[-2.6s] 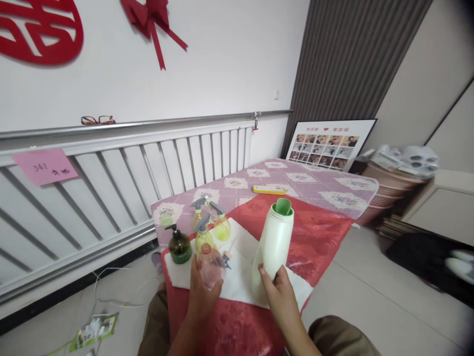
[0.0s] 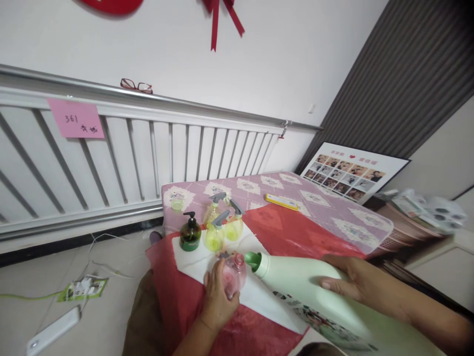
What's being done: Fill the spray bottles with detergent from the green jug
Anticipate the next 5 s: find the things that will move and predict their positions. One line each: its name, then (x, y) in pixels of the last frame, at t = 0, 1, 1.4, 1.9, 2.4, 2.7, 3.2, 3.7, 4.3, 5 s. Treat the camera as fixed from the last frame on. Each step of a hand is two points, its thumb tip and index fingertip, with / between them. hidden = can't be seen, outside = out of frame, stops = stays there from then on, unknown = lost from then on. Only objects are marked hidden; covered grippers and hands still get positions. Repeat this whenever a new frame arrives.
pale green detergent jug: (326, 302) (323, 293) stops
right hand: (314, 276)/(318, 278) (309, 269)/(318, 272) (307, 267)/(318, 270) (308, 271)/(318, 269) (305, 266)/(317, 268) stops

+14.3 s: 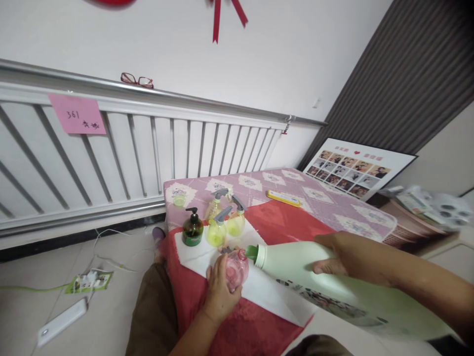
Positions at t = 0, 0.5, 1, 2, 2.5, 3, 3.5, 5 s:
pale green detergent jug: (328, 287) (328, 287) (330, 286) (330, 286) (330, 286) (331, 281) (297, 248) (295, 249)
pink translucent spray bottle: (234, 268) (234, 269) (234, 269) (234, 269) (234, 269) (234, 269) (234, 271) (223, 264)
left hand: (233, 285)/(225, 255) (233, 285)/(225, 255) (233, 285)/(226, 255) (233, 285)/(225, 255) (233, 284)/(225, 255) (232, 284)/(225, 255) (232, 283)/(226, 255) (227, 272)/(206, 253)
right hand: (312, 270)/(326, 264) (313, 269)/(324, 264) (314, 270)/(324, 264) (313, 270)/(324, 264) (315, 272)/(324, 266) (326, 264)/(324, 256) (305, 252)/(307, 251) (240, 251)/(236, 251)

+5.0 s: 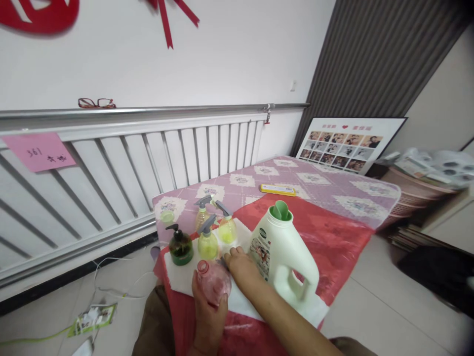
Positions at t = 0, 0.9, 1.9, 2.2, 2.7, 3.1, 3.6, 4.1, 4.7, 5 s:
pink translucent spray bottle: (213, 280) (213, 279) (224, 286) (227, 285) stops
grey and pink spray trigger head: (225, 261) (226, 240) (263, 242) (245, 242) (245, 251) (249, 245) (241, 253) (241, 254) (239, 257) (238, 256)
left hand: (218, 289)/(194, 271) (218, 290)/(194, 271) (228, 299)/(210, 269) (229, 299)/(213, 270) (229, 301)/(214, 270) stops
right hand: (231, 262)/(228, 262) (236, 245)/(226, 243) (246, 257)/(244, 247) (235, 258)/(234, 250) (234, 265)/(231, 254) (237, 262)/(235, 251) (232, 269)/(229, 261) (231, 267)/(227, 260) (229, 271)/(226, 262) (228, 271)/(225, 261)

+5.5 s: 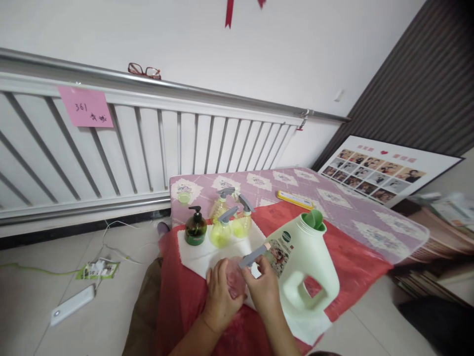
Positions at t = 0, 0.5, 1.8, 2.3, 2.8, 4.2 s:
pink translucent spray bottle: (235, 278) (234, 279) (239, 280) (239, 280) (239, 280) (244, 282)
grey and pink spray trigger head: (254, 256) (250, 257) (250, 260) (252, 258) (250, 259) (265, 252)
left hand: (235, 288)/(226, 261) (223, 284)/(224, 257) (244, 267)/(247, 260) (247, 268)/(250, 261) (246, 267)/(243, 252) (250, 301)/(237, 258)
right hand: (244, 264)/(247, 259) (240, 262)/(248, 262) (281, 296)/(276, 289) (260, 261)/(253, 256) (249, 269)/(239, 253) (256, 261)/(251, 252)

